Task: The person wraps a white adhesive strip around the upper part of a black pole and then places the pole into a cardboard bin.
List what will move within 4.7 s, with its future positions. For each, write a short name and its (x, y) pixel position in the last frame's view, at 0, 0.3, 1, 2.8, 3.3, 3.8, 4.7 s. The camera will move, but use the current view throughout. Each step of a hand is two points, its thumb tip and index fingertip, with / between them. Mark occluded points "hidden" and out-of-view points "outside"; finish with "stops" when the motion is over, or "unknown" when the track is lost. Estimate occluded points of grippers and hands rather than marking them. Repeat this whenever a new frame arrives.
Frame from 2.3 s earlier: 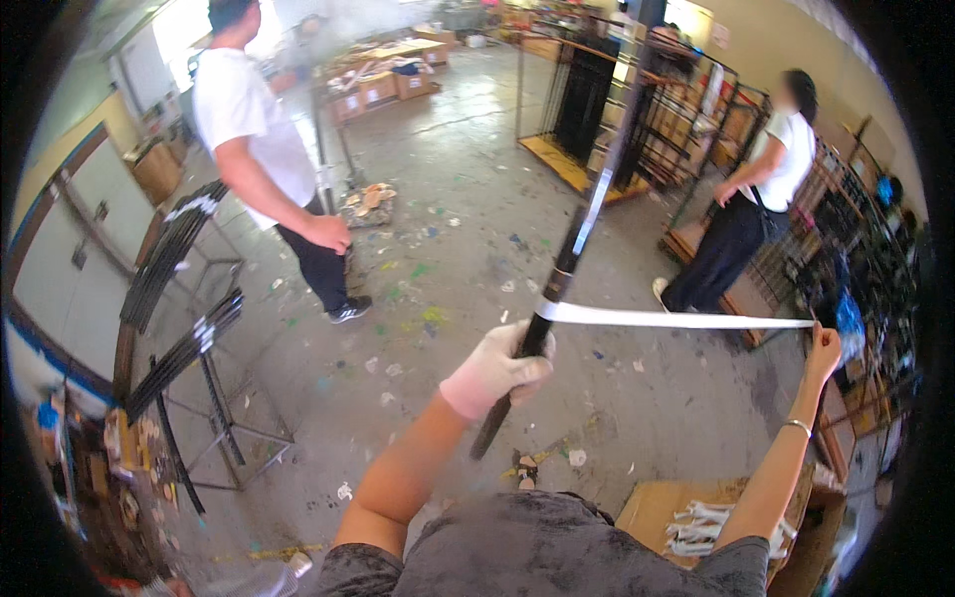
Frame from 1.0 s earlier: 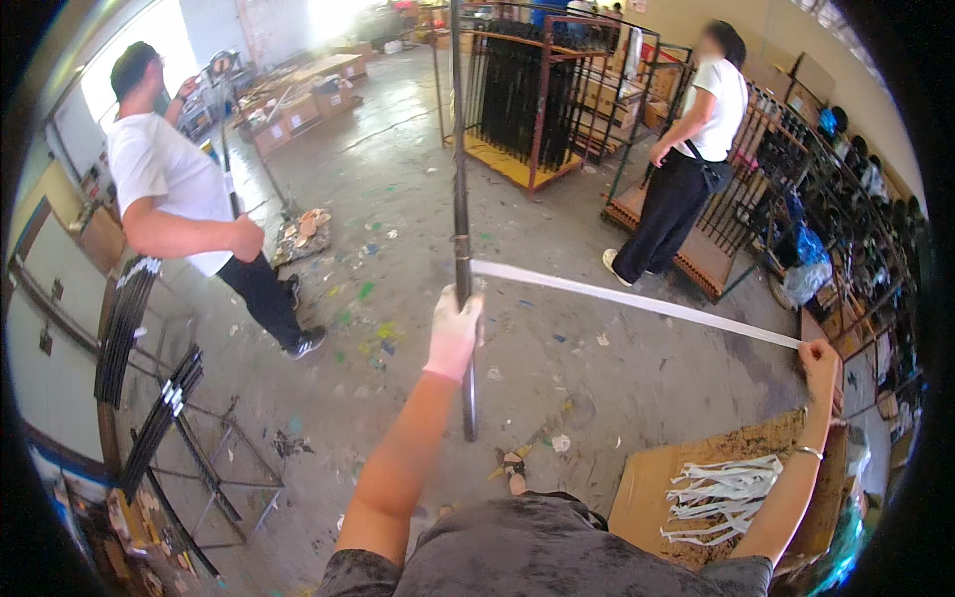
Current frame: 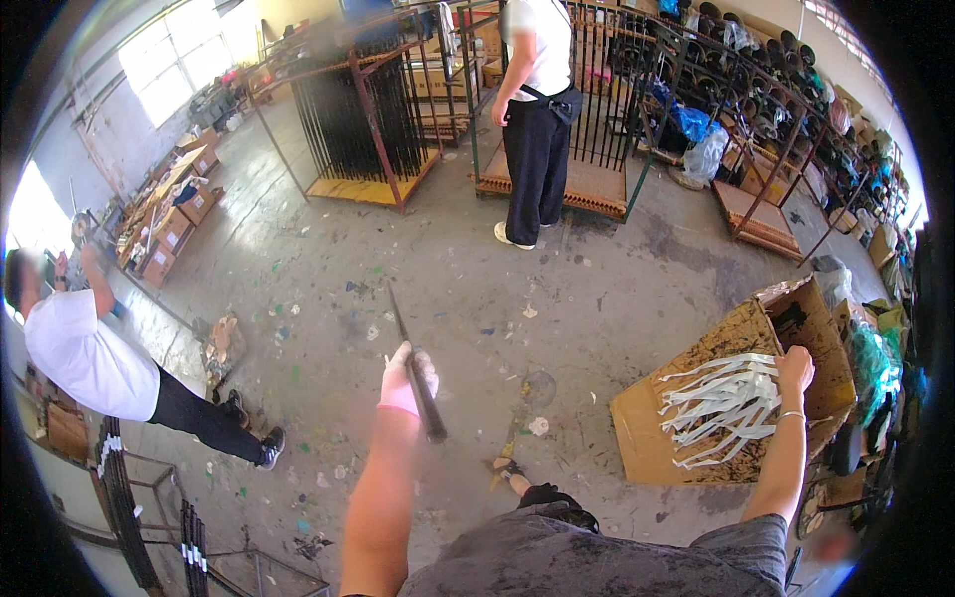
black pole: (413, 369) (432, 366) (485, 224) hidden hidden hidden hidden
left hand: (406, 340)/(413, 357) (425, 333)/(435, 350) (468, 227)/(474, 228) (395, 585)/(402, 586) (419, 553)/(423, 552) (419, 562)/(422, 562) (374, 500)/(365, 500)
right hand: (779, 363)/(789, 361) (780, 362)/(789, 360) (780, 363)/(785, 360) (789, 346)/(796, 343) (719, 349)/(727, 336) (647, 473)/(650, 471) (606, 453)/(611, 452)

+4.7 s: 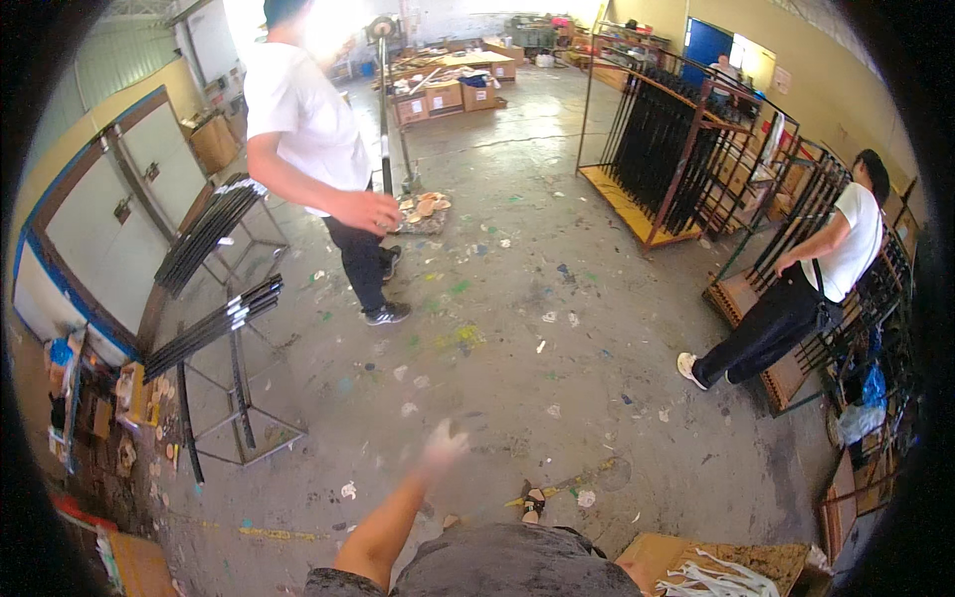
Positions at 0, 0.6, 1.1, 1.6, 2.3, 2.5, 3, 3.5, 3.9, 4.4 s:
black pole: (384, 127) (384, 127) (477, 94) (597, 134) (657, 217) (633, 216) (617, 238) (621, 262) (624, 260) (639, 251)
white tape strip: (385, 146) (385, 146) (427, 156) (568, 190) (621, 281) (607, 284) (593, 317) (720, 361) (731, 363) (743, 373)
left hand: (464, 434)/(452, 426) (466, 331)/(447, 292) (414, 198)/(388, 172) (552, 251)/(559, 255) (616, 348)/(618, 335) (621, 357)/(621, 340) (606, 388)/(603, 372) (586, 384)/(588, 377) (598, 362)/(601, 358) (622, 328)/(616, 332)
right hand: (615, 562)/(616, 565) (619, 542)/(619, 545) (618, 549)/(619, 552) (649, 444)/(656, 432) (647, 341)/(650, 338) (653, 356)/(657, 357) (619, 376)/(628, 359) (847, 422)/(845, 425) (849, 448)/(846, 453) (839, 482)/(836, 488)

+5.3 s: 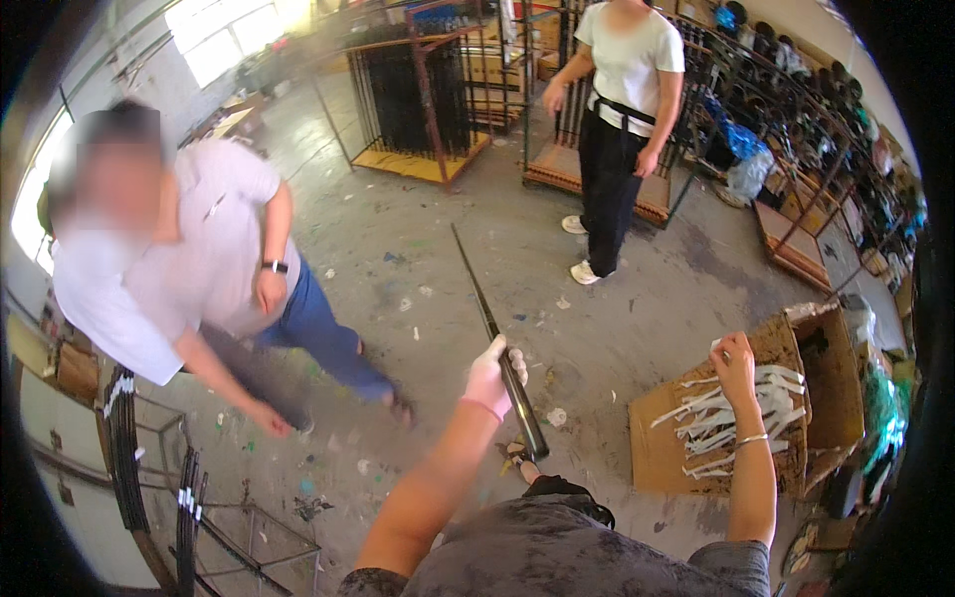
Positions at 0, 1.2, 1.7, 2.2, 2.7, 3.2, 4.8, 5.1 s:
black pole: (497, 343) (526, 193) (556, 138) hidden hidden hidden hidden hidden
white tape strip: (698, 394) (756, 365) hidden hidden hidden hidden hidden hidden
large cardboard box: (746, 406) (746, 406) (766, 408) (766, 409) (766, 383) (760, 390) (704, 370) (704, 370)
left hand: (500, 333)/(510, 347) (533, 174)/(536, 174) (470, 282)/(482, 286) (413, 370)/(421, 373) (446, 358)/(451, 364) (435, 414)/(439, 421) (433, 452)/(441, 444) (465, 421)/(465, 418)
right hand: (716, 357)/(720, 355) (786, 370)/(792, 369) (787, 442)/(810, 439) (780, 455)/(795, 450) (797, 437)/(806, 437) (797, 432)/(807, 434) (588, 413)/(588, 404) (588, 410)/(587, 403)

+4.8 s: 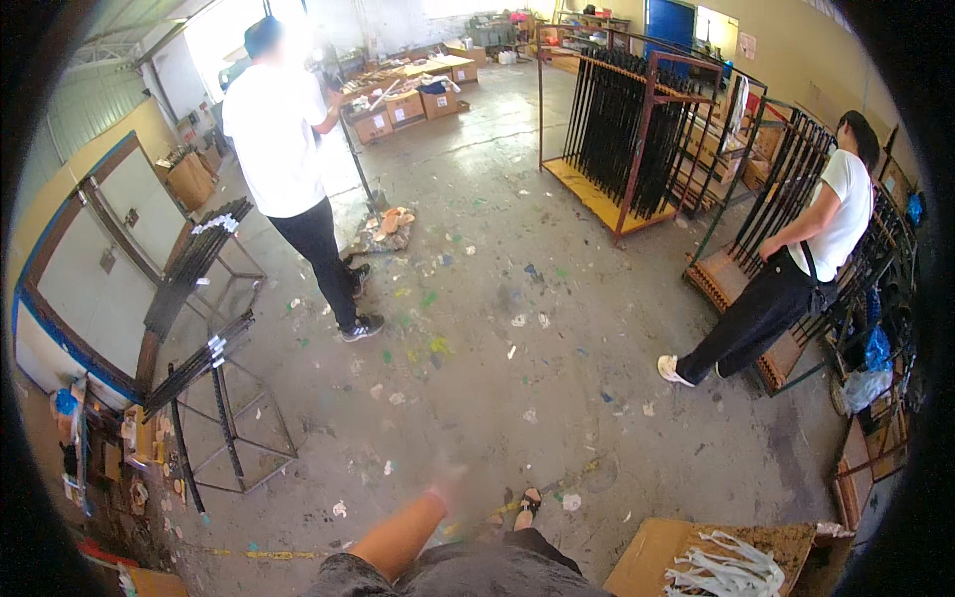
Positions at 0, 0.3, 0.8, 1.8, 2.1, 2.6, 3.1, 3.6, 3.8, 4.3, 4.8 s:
black pole: hidden hidden hidden hidden (267, 188) (267, 188) (267, 188) (267, 188) (352, 142) (396, 132) (323, 223)
white tape strip: hidden hidden hidden hidden hidden (318, 206) (318, 206) (318, 206) (364, 176) (453, 181) (450, 259)
left hand: (457, 465)/(468, 465) (503, 462)/(505, 459) (430, 491)/(427, 483) (420, 492)/(420, 483) (405, 476)/(411, 473) (400, 435)/(407, 436) (405, 371)/(397, 355) (355, 309)/(328, 281) (324, 231)/(295, 207) (410, 264)/(414, 255) (409, 331)/(448, 335)
right hand: (601, 523)/(606, 516) (603, 520)/(606, 513) (595, 548)/(596, 541) (594, 563)/(595, 560) (590, 553)/(590, 552) (584, 533)/(582, 535) (588, 537)/(589, 537) (588, 533)/(587, 534) (598, 542)/(603, 540) (596, 469)/(602, 466) (454, 311)/(452, 298)

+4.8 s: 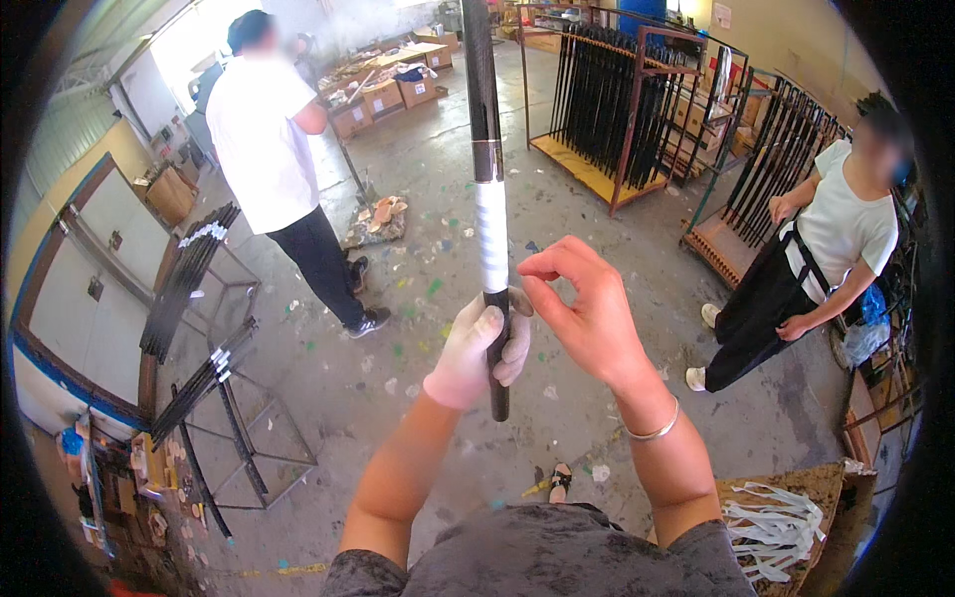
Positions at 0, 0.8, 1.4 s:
black pole: (488, 172) (517, 213) (521, 234)
white tape strip: (492, 236) (529, 269) (691, 310)
left hand: (492, 309)/(522, 311) (540, 347)/(548, 319) (523, 384)/(527, 366)
right hand: (534, 284)/(531, 270) (579, 324)/(578, 306) (837, 317)/(838, 325)

